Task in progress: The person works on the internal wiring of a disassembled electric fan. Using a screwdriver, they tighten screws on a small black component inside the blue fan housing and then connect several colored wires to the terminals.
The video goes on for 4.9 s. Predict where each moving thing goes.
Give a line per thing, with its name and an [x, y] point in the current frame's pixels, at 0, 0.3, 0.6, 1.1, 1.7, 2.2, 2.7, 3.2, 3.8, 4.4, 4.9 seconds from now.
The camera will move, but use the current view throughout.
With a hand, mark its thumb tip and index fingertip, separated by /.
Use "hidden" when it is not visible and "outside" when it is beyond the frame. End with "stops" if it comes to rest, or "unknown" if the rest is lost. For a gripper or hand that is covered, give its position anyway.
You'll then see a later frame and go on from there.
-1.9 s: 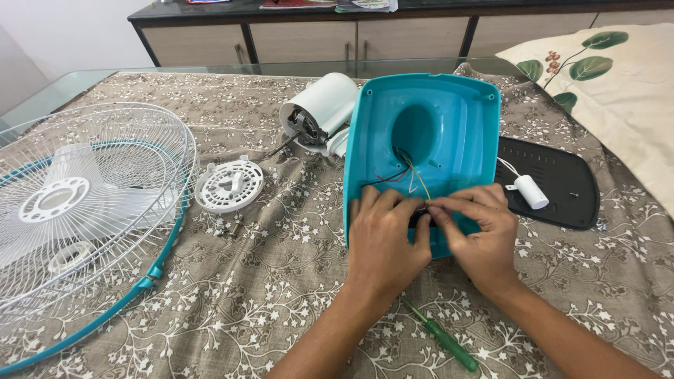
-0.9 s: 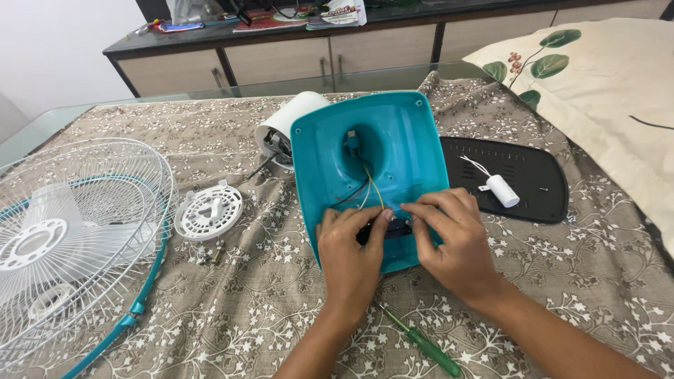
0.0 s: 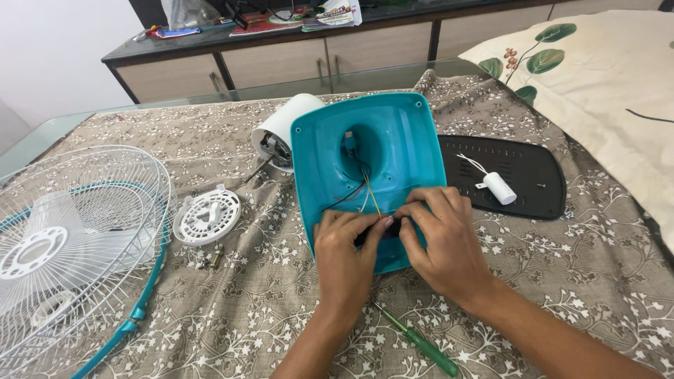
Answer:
yellow wire: [372, 194] [372, 193] [373, 194] [376, 192] [376, 193] [375, 192] [378, 185] [383, 184] [384, 184] [378, 182] [376, 186]
right hand: [403, 225]/[401, 217] [401, 229]/[397, 214] [397, 231]/[396, 216] [391, 228]/[397, 214] [390, 227]/[394, 213] [392, 224]/[395, 214] [402, 225]/[401, 212] [394, 226]/[396, 212] [394, 223]/[400, 217] [393, 242]/[396, 226] [404, 234]/[402, 219]

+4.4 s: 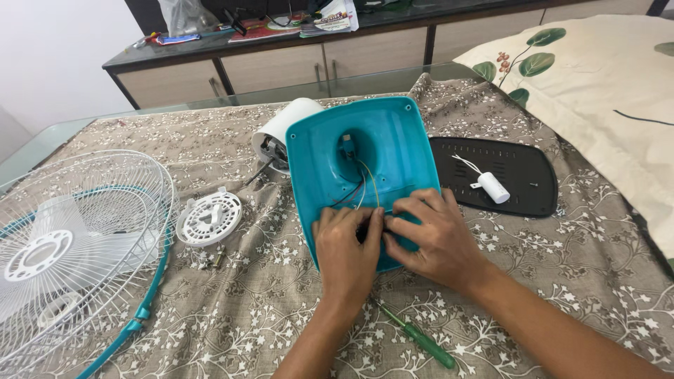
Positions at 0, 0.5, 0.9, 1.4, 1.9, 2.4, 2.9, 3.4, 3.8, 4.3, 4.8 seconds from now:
white wire: [363, 192] [363, 192] [363, 192] [363, 192] [363, 192] [363, 192] [363, 192] [361, 188] [370, 192] [378, 190] [379, 185]
left hand: [381, 214]/[377, 217] [382, 215]/[377, 219] [380, 214]/[376, 215] [380, 214]/[377, 216] [378, 213]/[377, 215] [375, 214]/[375, 211] [350, 227]/[347, 217] [362, 213]/[353, 203] [372, 216]/[373, 212] [382, 226]/[381, 216] [381, 231]/[377, 221]
right hand: [388, 238]/[391, 223] [399, 231]/[397, 216] [393, 235]/[389, 218] [393, 238]/[393, 214] [389, 240]/[388, 219] [427, 213]/[425, 202] [419, 217]/[418, 210] [399, 233]/[396, 222] [386, 237]/[384, 211] [396, 229]/[391, 216] [391, 228]/[390, 214]

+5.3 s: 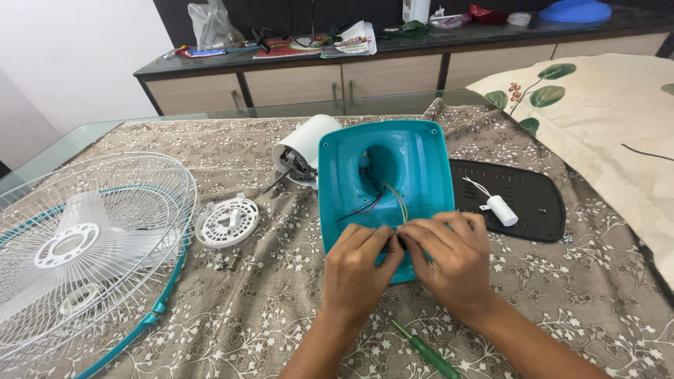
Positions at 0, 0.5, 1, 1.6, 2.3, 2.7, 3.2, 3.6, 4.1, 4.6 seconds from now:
white wire: [398, 202] [398, 203] [401, 202] [400, 201] [395, 203] [397, 203] [398, 203] [395, 203] [397, 202] [383, 194]
left hand: [395, 244]/[390, 234] [393, 240]/[388, 234] [394, 237]/[387, 223] [397, 237]/[392, 230] [399, 241]/[385, 229] [393, 240]/[388, 234] [395, 237]/[386, 233] [393, 237]/[384, 233] [361, 230]/[356, 229] [357, 226]/[347, 201]
right hand: [404, 239]/[404, 228] [403, 238]/[404, 228] [405, 236]/[407, 225] [403, 238]/[404, 225] [406, 245]/[402, 230] [404, 239]/[404, 227] [403, 241]/[402, 228] [401, 241]/[402, 228] [403, 241]/[402, 228] [385, 217]/[385, 207]

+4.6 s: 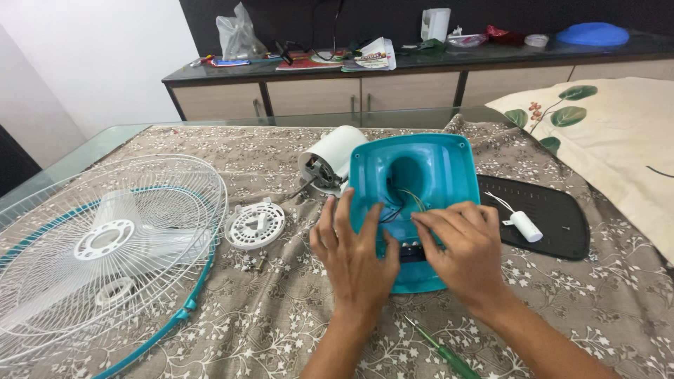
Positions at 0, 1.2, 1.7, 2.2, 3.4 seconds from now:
red wire: [394, 215] [402, 216] [425, 212] [421, 213] [416, 212]
left hand: [386, 233]/[378, 207] [406, 234]/[390, 233] [388, 229]/[382, 214] [432, 248]/[430, 232] [419, 241]/[415, 237]
right hand: [415, 225]/[416, 215] [417, 239]/[413, 223] [444, 244]/[441, 230] [443, 247]/[439, 232] [437, 249]/[429, 235]

